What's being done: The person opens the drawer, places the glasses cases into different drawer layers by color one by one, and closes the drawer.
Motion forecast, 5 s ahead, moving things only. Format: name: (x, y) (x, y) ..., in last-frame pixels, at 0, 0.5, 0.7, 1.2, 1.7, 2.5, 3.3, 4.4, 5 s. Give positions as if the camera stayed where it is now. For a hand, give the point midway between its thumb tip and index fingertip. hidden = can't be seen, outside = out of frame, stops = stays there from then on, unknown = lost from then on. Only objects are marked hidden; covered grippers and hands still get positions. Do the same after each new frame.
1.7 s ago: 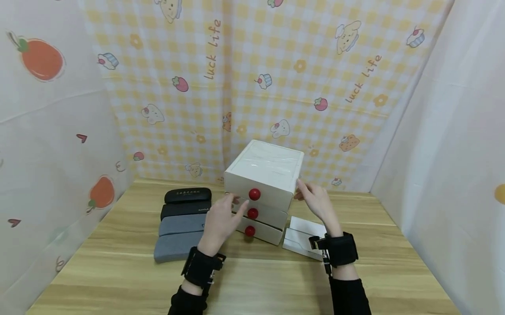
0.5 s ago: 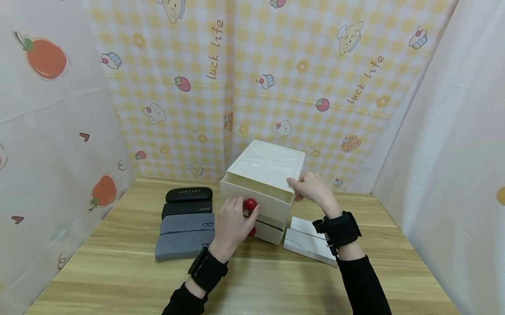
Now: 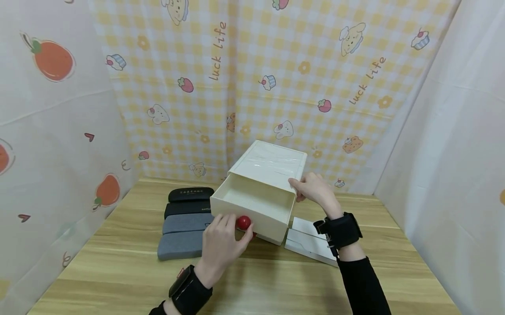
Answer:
cream drawer with red knob: (248, 217) (242, 234) stops
gray glasses case: (188, 245) (188, 245) (188, 245) (188, 245) (188, 245) (189, 245) (190, 248) (178, 222) (193, 178)
left hand: (241, 228) (235, 245) (235, 246) (208, 251) (194, 242) (194, 246) (195, 253) (186, 218) (203, 178)

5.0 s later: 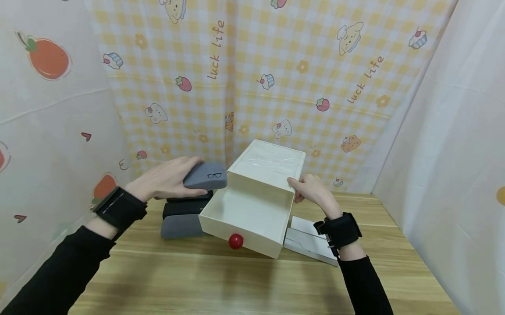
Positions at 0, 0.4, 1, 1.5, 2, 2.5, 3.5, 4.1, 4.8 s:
gray glasses case: (192, 178) (227, 176) (255, 196) (259, 201) (259, 194) stops
left hand: (201, 177) (237, 180) (261, 204) (267, 209) (267, 195) (267, 204) (236, 188) (199, 187) (194, 225)

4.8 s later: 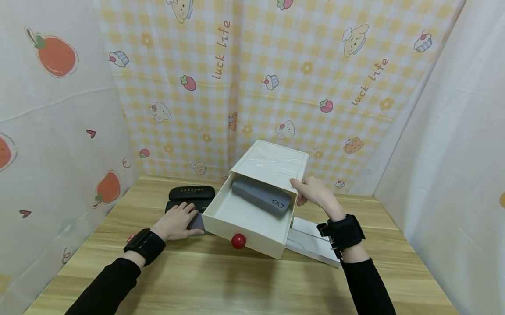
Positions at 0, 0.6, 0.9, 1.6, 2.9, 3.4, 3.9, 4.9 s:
gray glasses case: (191, 223) (191, 226) (192, 226) (187, 207) (224, 187) (244, 201) (249, 206) (253, 209)
left hand: (196, 224) (197, 228) (197, 227) (191, 206) (230, 190) (249, 206) (256, 214) (258, 216)

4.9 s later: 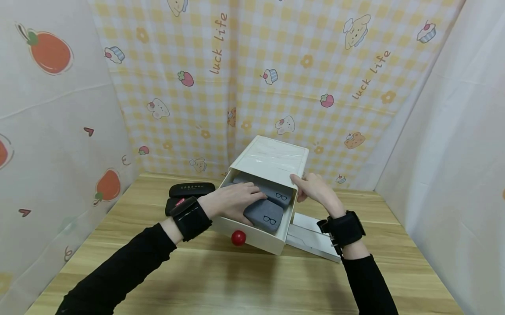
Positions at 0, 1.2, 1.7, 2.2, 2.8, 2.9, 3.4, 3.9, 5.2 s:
cream drawer with red knob: (243, 232) (243, 232) (243, 232) (243, 232) (244, 225) (246, 220) (253, 204) (257, 193) (261, 187)
left hand: (257, 213) (254, 211) (250, 215) (242, 240) (247, 230) (249, 226) (257, 211) (259, 200) (241, 194)

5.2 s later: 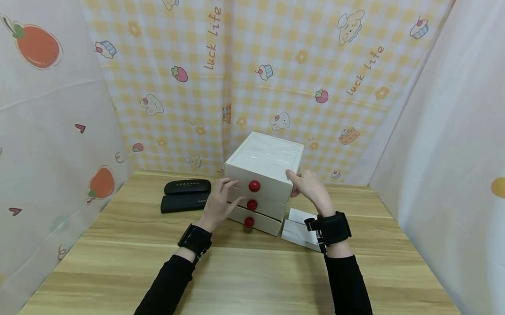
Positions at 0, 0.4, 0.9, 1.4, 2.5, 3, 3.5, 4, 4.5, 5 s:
cream drawer with red knob: (254, 202) (254, 202) (254, 202) (254, 202) (255, 202) (255, 202) (253, 203) (248, 213) (242, 225) (240, 237)
left hand: (237, 190) (215, 193) (199, 194) (241, 208) (249, 207) (248, 207) (248, 207) (242, 220) (235, 235) (231, 249)

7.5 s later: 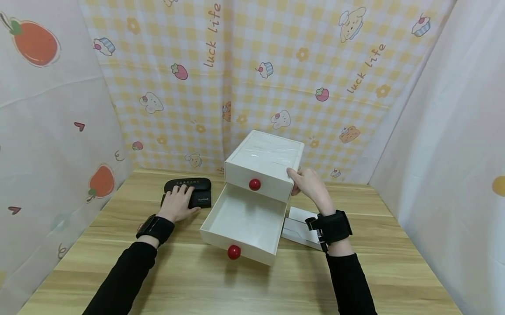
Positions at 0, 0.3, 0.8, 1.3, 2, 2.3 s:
flat black rectangular glasses case: (186, 200) (187, 200) (188, 202) (189, 206) (195, 189) (198, 187)
left hand: (193, 199) (193, 200) (194, 203) (196, 206) (201, 189) (206, 187)

